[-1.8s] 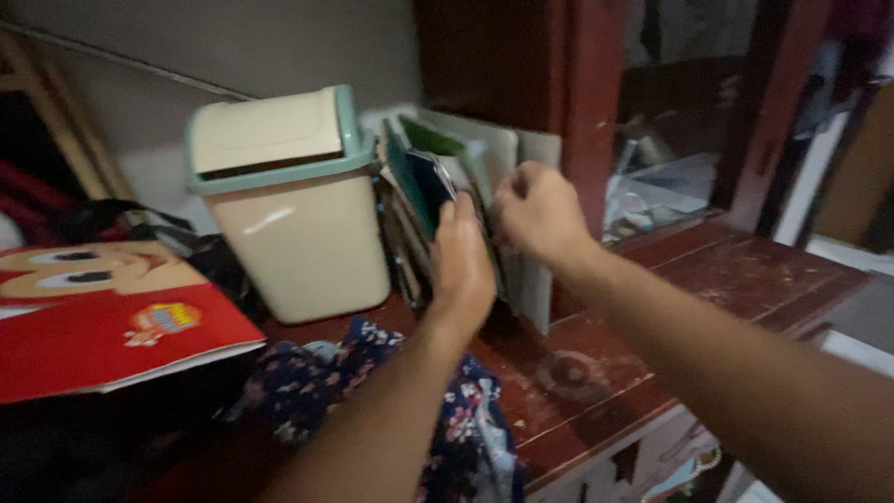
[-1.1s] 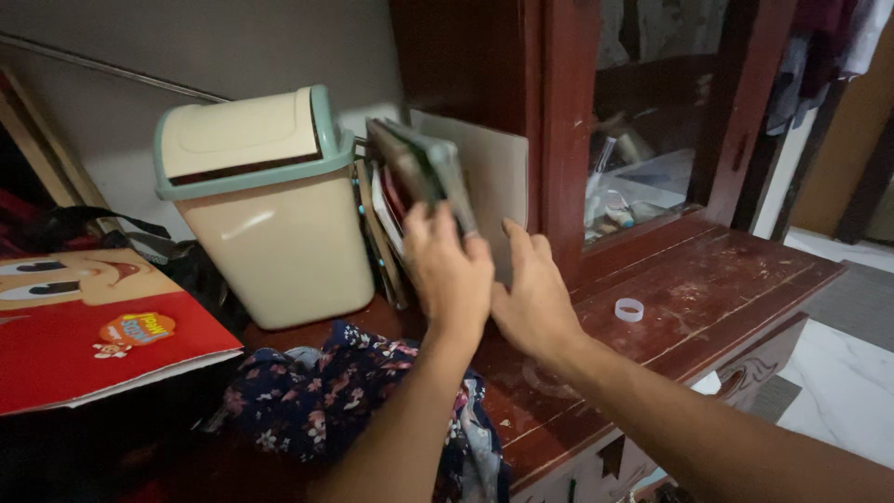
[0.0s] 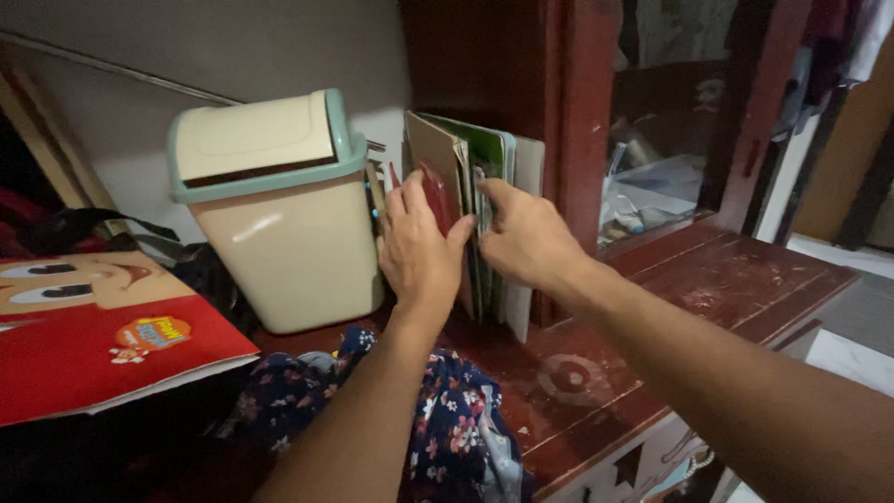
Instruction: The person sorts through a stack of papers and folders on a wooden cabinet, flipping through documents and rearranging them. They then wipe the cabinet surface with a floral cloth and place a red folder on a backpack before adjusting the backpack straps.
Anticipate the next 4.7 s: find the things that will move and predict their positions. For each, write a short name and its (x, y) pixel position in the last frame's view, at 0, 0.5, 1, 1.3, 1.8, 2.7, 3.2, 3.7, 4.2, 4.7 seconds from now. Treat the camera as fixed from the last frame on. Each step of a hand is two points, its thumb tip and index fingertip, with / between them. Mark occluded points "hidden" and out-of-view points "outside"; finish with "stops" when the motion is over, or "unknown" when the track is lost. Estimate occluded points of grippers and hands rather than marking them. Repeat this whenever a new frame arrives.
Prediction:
translucent pink plastic lid: (436, 196) (424, 203) (413, 210) (406, 214) (429, 225) (444, 178) (458, 183) (429, 214) (53, 282) (94, 322)
white-edged picture book: hidden hidden hidden hidden (409, 214) (421, 188) (426, 203) hidden hidden hidden
left hand: (468, 225)/(414, 171) (448, 216)/(398, 182) (448, 233)/(403, 163) (480, 247)/(482, 182) (455, 272)/(399, 233) (487, 263)/(451, 182) (453, 259)/(433, 196) (418, 203)/(428, 223) outside (62, 302)/outside
right hand: (486, 226)/(481, 179) (497, 235)/(487, 183) (497, 245)/(495, 185) (496, 215)/(497, 178) (494, 242)/(490, 184) (465, 224)/(458, 166) (471, 207)/(484, 179) (443, 268)/(444, 235) (305, 341)/(296, 314) (370, 296)/(368, 271)

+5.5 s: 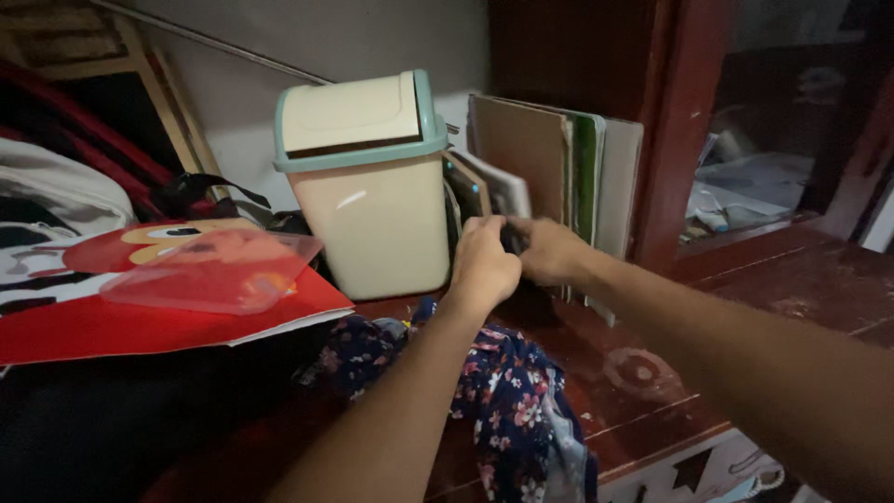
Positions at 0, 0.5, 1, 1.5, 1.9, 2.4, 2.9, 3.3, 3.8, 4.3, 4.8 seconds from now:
stack of books and folders: (545, 196) (543, 188) (548, 190) (542, 196) (540, 195) (529, 197) (526, 190) (529, 188) (543, 188) (529, 185) (530, 181)
thin colorful picture booklet: hidden hidden hidden hidden hidden hidden hidden (484, 197) (500, 154) (491, 171) (482, 185)
white-edged picture book: (503, 193) (524, 193) (535, 189) (532, 191) (532, 188) (515, 192) (512, 188) stops
left hand: (499, 252)/(499, 219) (503, 250)/(451, 218) (537, 258)/(505, 210) (547, 264)/(493, 196) (536, 265)/(489, 192) (524, 263)/(479, 190) (515, 245)/(494, 165) (472, 219)/(453, 178) (480, 222)/(456, 181) (494, 256)/(462, 220) (486, 244)/(456, 230)
right hand: (517, 264)/(505, 221) (529, 245)/(532, 208) (558, 254)/(559, 242) (593, 286)/(631, 241) (588, 283)/(601, 276) (564, 250)/(553, 258) (515, 243)/(515, 212) (490, 230)/(497, 244) (517, 207)/(509, 215) (498, 232)/(503, 196) (497, 225)/(481, 201)

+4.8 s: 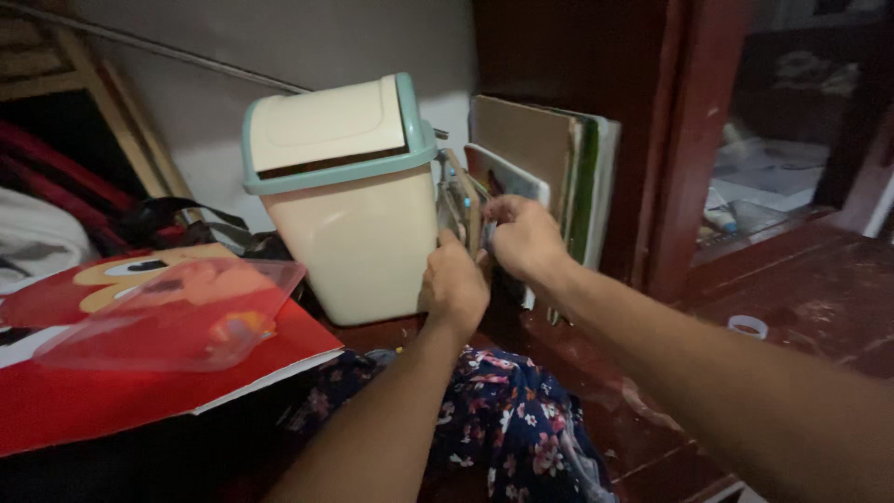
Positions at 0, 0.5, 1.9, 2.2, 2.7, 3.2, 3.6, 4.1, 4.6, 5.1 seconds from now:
stack of books and folders: (534, 189) (530, 192) (533, 192) (533, 197) (538, 191) (536, 196) (555, 196) (540, 184) (521, 195) (483, 195)
thin colorful picture booklet: (482, 196) (474, 193) hidden hidden (477, 189) (473, 186) (471, 184) (494, 172) (487, 171) hidden
left hand: (489, 259)/(455, 245) (471, 252)/(459, 235) (519, 272)/(479, 247) (523, 276)/(465, 227) (496, 258)/(458, 240) (488, 253)/(462, 243) (489, 251)/(463, 239) (519, 250)/(484, 218) (555, 283)/(467, 235) (502, 249)/(441, 223)
right hand: (500, 238)/(481, 213) (472, 236)/(469, 234) (494, 246)/(502, 187) (515, 254)/(520, 230) (489, 243)/(482, 226) (468, 183)/(459, 202) (463, 175)/(443, 198) (542, 246)/(538, 213) (551, 303)/(558, 285) (507, 312)/(500, 302)

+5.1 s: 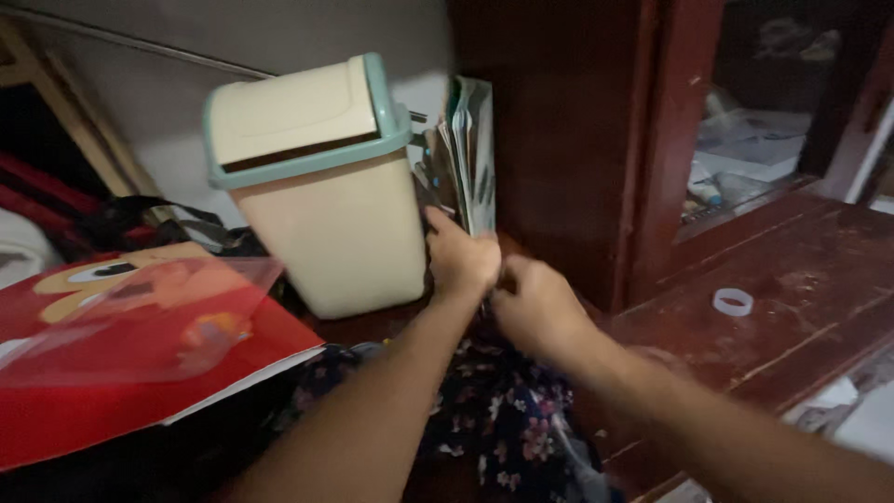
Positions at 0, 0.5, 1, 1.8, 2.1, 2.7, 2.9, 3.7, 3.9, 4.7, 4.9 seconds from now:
stack of books and folders: (464, 175) (450, 170) (458, 170) (469, 210) stops
navy floral cloth: (489, 412) (570, 350) (605, 351) (626, 356) (609, 390) (602, 316) stops
yellow interlocking toy piece: (388, 341) (388, 341) (388, 341) (498, 345) (539, 347) (291, 488) outside (231, 499) outside outside outside
red interlocking toy piece: hidden hidden hidden (320, 407) (320, 407) hidden hidden (249, 438) outside outside outside
purple interlocking toy piece: hidden hidden hidden (278, 408) (278, 408) (278, 408) (278, 408) (278, 408) (269, 411) (362, 498) (362, 498)
left hand: (486, 229)/(422, 205) (467, 208)/(416, 187) (476, 238)/(422, 199) (545, 323)/(538, 304) (553, 366)/(508, 335) (250, 460)/(242, 479) outside outside/(192, 487) outside outside outside
right hand: (492, 294)/(485, 284) (577, 338)/(582, 300) (568, 306)/(564, 287) (599, 251)/(602, 215) (564, 320)/(564, 266) (328, 448)/(341, 369) (265, 437)/(303, 341) (267, 457)/(264, 435) (259, 453)/(273, 423) (441, 458)/(400, 445) outside

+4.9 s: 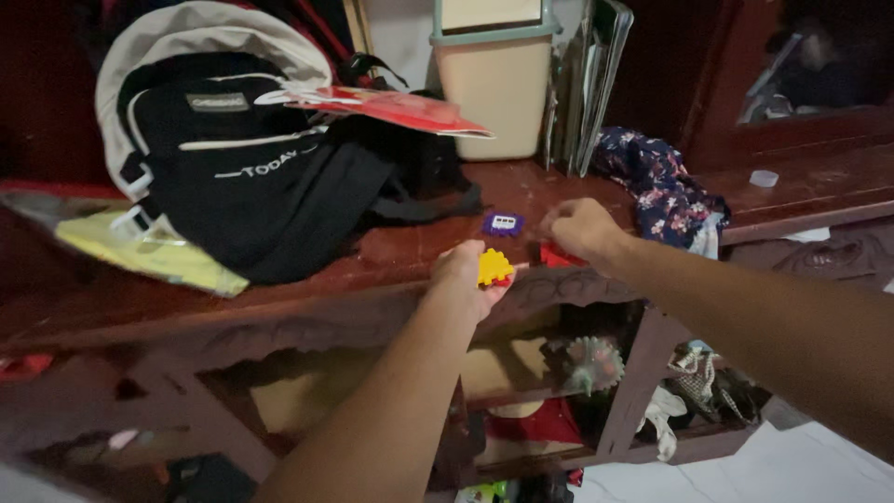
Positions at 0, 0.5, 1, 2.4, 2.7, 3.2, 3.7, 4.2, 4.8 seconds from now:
stack of books and folders: (584, 91) (584, 91) (584, 91) (584, 91) (584, 91) (584, 91) (592, 96) (584, 74) (585, 68)
navy floral cloth: (668, 189) (668, 189) (668, 189) (668, 189) (668, 189) (668, 189) (669, 237) (641, 234) (632, 228)
yellow interlocking toy piece: (493, 265) (462, 263) (430, 270) hidden (497, 374) (498, 360) (498, 338) hidden hidden
red interlocking toy piece: (501, 281) (477, 275) (447, 288) hidden hidden hidden hidden hidden hidden
red interlocking toy piece: (557, 256) (557, 256) (534, 299) (508, 360) (499, 356) (503, 345) (510, 327) hidden hidden
purple interlocking toy piece: (503, 224) (498, 234) (502, 253) hidden (497, 361) hidden hidden hidden hidden
left hand: (480, 240)/(484, 243) (442, 251)/(448, 244) (423, 273)/(425, 237) (505, 356)/(491, 350) (494, 354)/(481, 348) (552, 343)/(553, 342) (599, 183)/(576, 151) (593, 128)/(561, 87) (602, 125)/(575, 114)
right hand: (549, 231)/(542, 234) (489, 279)/(490, 228) (493, 263)/(496, 251) (524, 376)/(519, 379) (525, 388)/(522, 383) (569, 270)/(558, 269) (649, 186)/(639, 145) (592, 168)/(590, 142) (613, 183)/(611, 148)

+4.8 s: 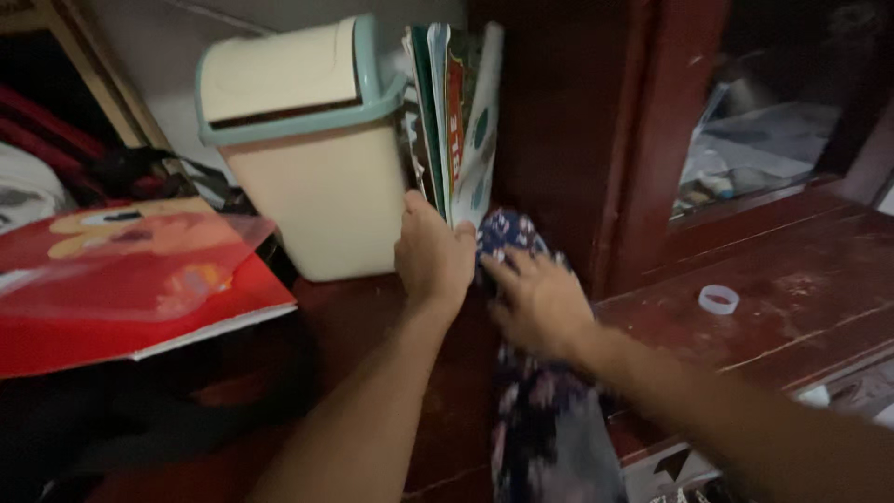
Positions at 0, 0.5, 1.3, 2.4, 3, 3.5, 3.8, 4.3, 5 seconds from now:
stack of books and folders: (451, 129) (450, 114) (451, 159) (436, 109) (481, 141) (457, 151) (465, 159) (442, 134) (452, 145)
navy floral cloth: (538, 356) (509, 358) (525, 376) (509, 333) (495, 300) (476, 279) (476, 277) (516, 340) (478, 407)
left hand: (465, 226)/(424, 212) (455, 202)/(404, 176) (416, 236)/(428, 241) (412, 177)/(447, 179) (417, 186)/(435, 184) (416, 186)/(435, 183) (412, 187)/(435, 195) (413, 189)/(440, 197) (420, 190)/(445, 190)
right hand: (494, 311)/(486, 255) (464, 331)/(468, 261) (439, 216)/(474, 184) (468, 295)/(474, 243) (446, 239)/(446, 213) (459, 234)/(461, 217) (449, 219)/(450, 212) (497, 315)/(502, 274) (446, 348)/(443, 315)

